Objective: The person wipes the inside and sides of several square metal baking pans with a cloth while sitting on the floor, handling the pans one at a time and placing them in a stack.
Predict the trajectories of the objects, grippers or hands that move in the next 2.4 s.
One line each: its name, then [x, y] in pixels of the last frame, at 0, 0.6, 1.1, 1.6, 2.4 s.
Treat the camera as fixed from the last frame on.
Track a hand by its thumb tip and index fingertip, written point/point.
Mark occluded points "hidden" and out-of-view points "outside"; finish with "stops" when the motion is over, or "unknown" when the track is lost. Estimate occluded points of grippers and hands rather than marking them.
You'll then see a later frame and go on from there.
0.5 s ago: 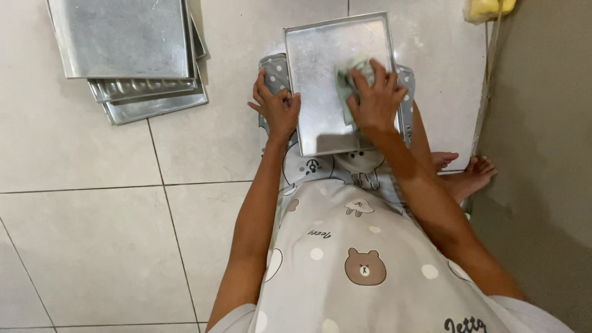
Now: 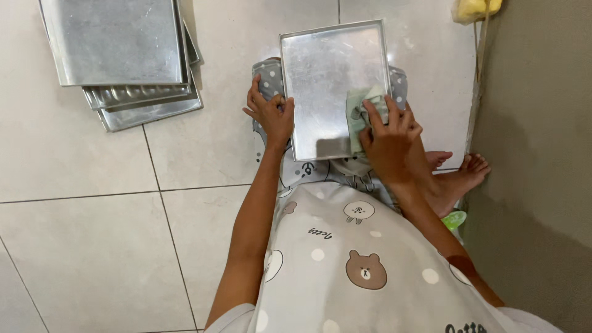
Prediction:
light green cloth: [364, 115] [356, 108] [349, 62] [350, 51] [329, 78]
right hand: [370, 124]/[364, 100] [345, 114]/[356, 90] [341, 73]/[356, 48] [342, 60]/[351, 35] [326, 80]/[332, 57]

